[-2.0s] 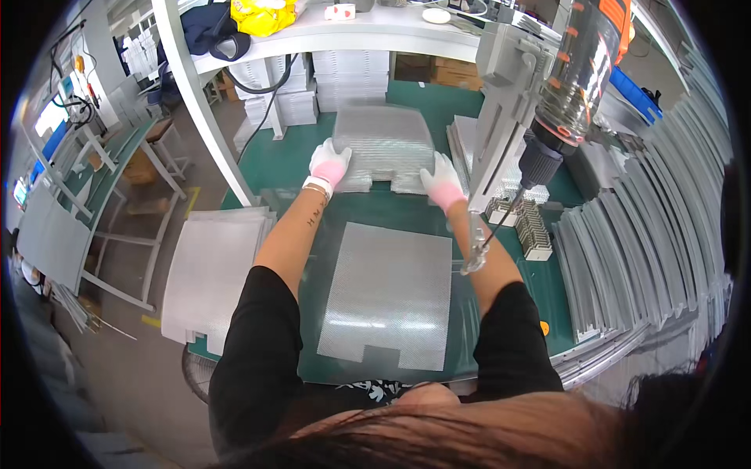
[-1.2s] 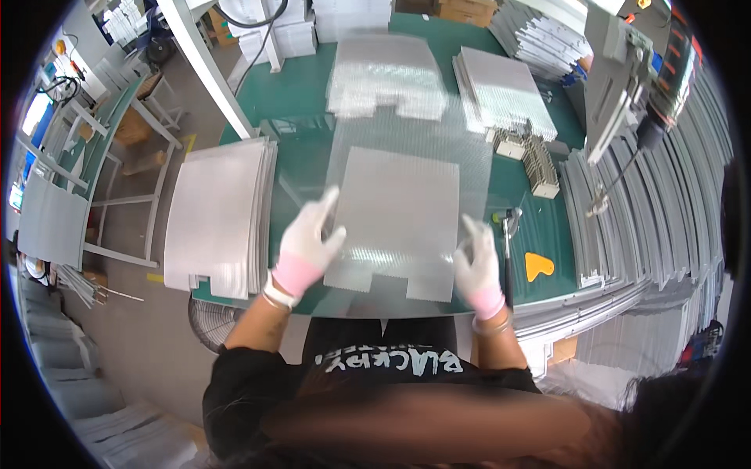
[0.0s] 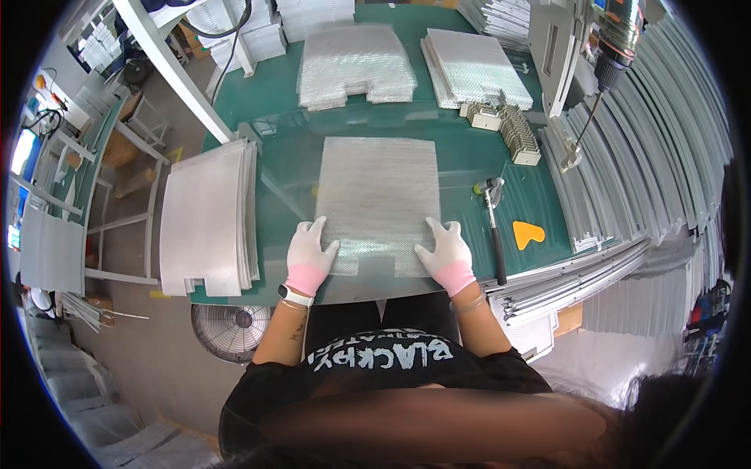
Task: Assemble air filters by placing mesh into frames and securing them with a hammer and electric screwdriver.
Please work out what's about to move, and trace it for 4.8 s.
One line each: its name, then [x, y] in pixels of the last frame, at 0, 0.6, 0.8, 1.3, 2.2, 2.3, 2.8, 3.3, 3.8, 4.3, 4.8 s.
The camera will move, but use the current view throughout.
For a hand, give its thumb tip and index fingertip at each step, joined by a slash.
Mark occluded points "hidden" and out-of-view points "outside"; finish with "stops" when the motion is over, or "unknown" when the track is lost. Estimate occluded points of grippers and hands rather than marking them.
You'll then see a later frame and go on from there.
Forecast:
shiny notched mesh sheet: [478, 67] [478, 67] [457, 53] [475, 54] [383, 196] [380, 203] [378, 206] [375, 202] [376, 225] [378, 232] [377, 240]
gray plastic latch: hidden hidden hidden hidden hidden hidden hidden hidden [486, 117] [402, 318] [393, 306]
left hand: [336, 243]/[323, 216] [342, 249]/[329, 216] [338, 246]/[313, 207] [345, 261]/[323, 221] [343, 233]/[312, 199] [347, 236]/[319, 199] [350, 243]/[324, 209] [345, 240]/[321, 204] [371, 320]/[370, 294] [364, 299]/[376, 299] [363, 305]/[374, 304]
right hand: [421, 247]/[433, 219] [453, 70]/[473, 66] [464, 66]/[488, 60] [485, 77]/[513, 73] [434, 231]/[456, 189] [431, 228]/[455, 187] [425, 235]/[443, 205] [438, 211]/[440, 200] [481, 130]/[486, 124] [409, 320]/[403, 314] [403, 304]/[394, 304]

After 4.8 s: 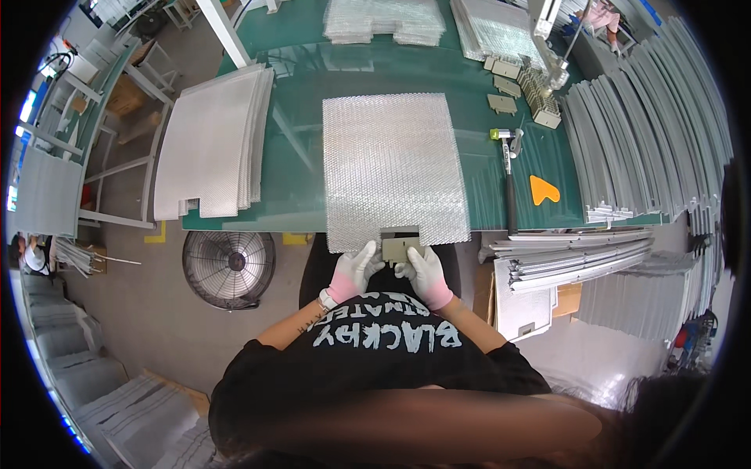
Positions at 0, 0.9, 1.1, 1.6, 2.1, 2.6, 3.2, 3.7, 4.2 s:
shiny notched mesh sheet: [393, 169] [388, 171] [388, 167] [398, 173] [394, 197] [395, 210] [407, 175] [405, 129] [418, 119]
gray plastic latch: [400, 249] [391, 254] [395, 247] [417, 250] [425, 259] [425, 271] [402, 235] [402, 209] [402, 169]
left hand: [368, 243]/[380, 244] [382, 250]/[392, 254] [378, 250]/[395, 253] [422, 224]/[440, 188] [428, 240]/[437, 208] [425, 254]/[435, 220] [415, 195]/[433, 170] [396, 208]/[407, 172] [202, 197]/[266, 193]
right hand: [410, 247]/[401, 247] [421, 239]/[409, 248] [416, 241]/[409, 246] [430, 245]/[410, 249] [434, 241]/[428, 239] [438, 251]/[435, 242] [443, 256]/[445, 244] [456, 271]/[449, 264] [539, 252]/[525, 246]

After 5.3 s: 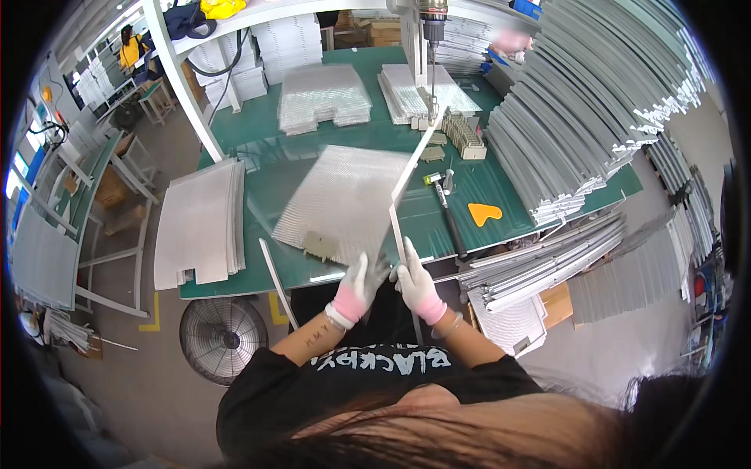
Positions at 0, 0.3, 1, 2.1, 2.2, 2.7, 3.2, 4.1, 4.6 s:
shiny notched mesh sheet: [340, 202] [332, 183] [332, 183] [328, 184] [316, 177] [314, 53] [322, 158] [331, 218] [324, 224]
gray plastic latch: [320, 244] [332, 226] [332, 226] [347, 249] [335, 262] [320, 170] [331, 239] [332, 258] hidden
aluminum filter frame strip: [401, 258] [397, 254] [411, 254] [431, 270] [431, 279] [332, 276] [338, 275] [333, 264] [327, 238]
left hand: [361, 256]/[376, 251] [375, 208]/[387, 205] [387, 213]/[401, 211] [272, 271]/[265, 238] [258, 285]/[261, 260] [245, 186]/[240, 179] [278, 248]/[271, 227] [269, 252]/[266, 232] [248, 245]/[236, 229]
right hand: [403, 266]/[408, 238] [397, 252]/[399, 230] [398, 217]/[397, 201] [423, 230]/[411, 224] [417, 230]/[411, 233] [403, 155]/[421, 172] [395, 219]/[387, 203] [406, 212]/[399, 203] [431, 183]/[427, 180]

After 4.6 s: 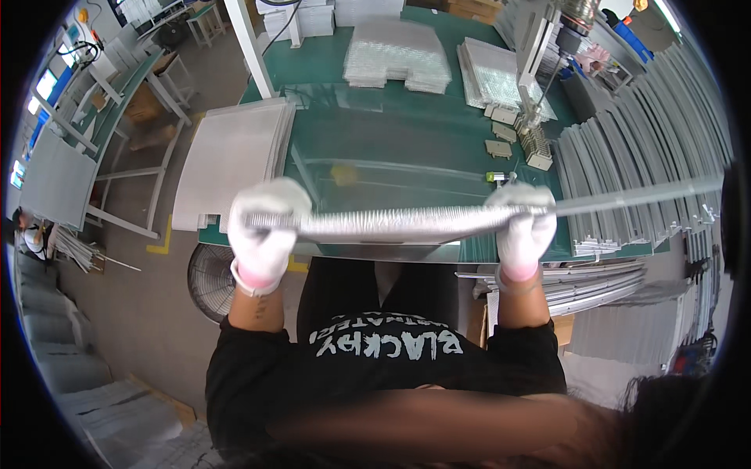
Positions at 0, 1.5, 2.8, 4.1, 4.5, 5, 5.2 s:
shiny notched mesh sheet: [397, 225] [405, 224] [384, 254] [388, 174] [393, 192] [385, 190] [392, 182]
aluminum filter frame strip: [397, 243] [559, 211] [541, 245] [380, 238] stops
left hand: [298, 229]/[287, 209] [302, 247]/[314, 231] [304, 270]/[312, 251] [333, 231]/[305, 201] [301, 185]/[297, 154] [270, 176]/[275, 162] [287, 159]/[293, 152]
right hand: [518, 208]/[512, 201] [512, 217]/[500, 226] [508, 248]/[502, 235] [496, 155]/[496, 149] [505, 165]/[503, 159] [496, 165]/[522, 144] [503, 162]/[558, 138]

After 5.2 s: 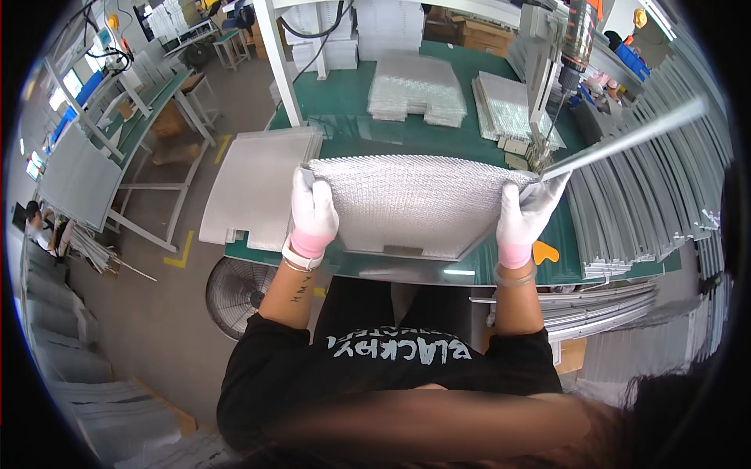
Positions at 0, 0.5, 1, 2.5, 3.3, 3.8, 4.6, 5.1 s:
left hand: [319, 181]/[324, 175] [323, 181]/[327, 157] [333, 172]/[330, 159] [316, 145]/[346, 139] [348, 148]/[324, 124] [329, 150]/[314, 132] [328, 164]/[315, 146] [321, 164]/[308, 146]
right hand: [512, 187]/[561, 163] [520, 192]/[503, 167] [492, 208]/[477, 190] [463, 183]/[425, 152] [449, 178]/[410, 149] [439, 179]/[407, 158] [515, 147]/[507, 121] [536, 269]/[549, 252]

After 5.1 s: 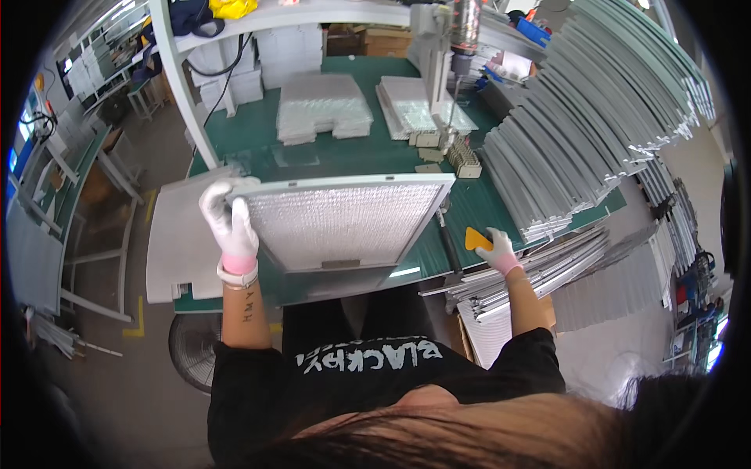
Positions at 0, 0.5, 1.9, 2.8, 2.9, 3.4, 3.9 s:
shiny notched mesh sheet: [343, 223] [338, 214] [329, 198] [301, 202] [305, 203] [310, 202] [313, 200]
gray plastic latch: [340, 264] [333, 261] hidden hidden [251, 202] stops
aluminum filter frame strip: [340, 269] [333, 266] [355, 241] [245, 195] stops
orange plastic scraper: [478, 240] [480, 242] [299, 259] [474, 224] stops
black-handled mallet: [446, 232] [446, 232] [446, 232] [455, 225] [473, 223] [501, 203] [438, 216]
left hand: [245, 197]/[229, 181] [256, 181]/[242, 162] [267, 177]/[256, 159] [400, 205]/[413, 191] [404, 212]/[407, 185] [411, 197]/[395, 191] [417, 194]/[396, 197]
right hand: [479, 250]/[488, 231] [487, 255]/[493, 246] [335, 265]/[336, 261] [463, 242]/[462, 221] [481, 243]/[479, 214] [493, 232]/[494, 186] [463, 163]/[487, 132]

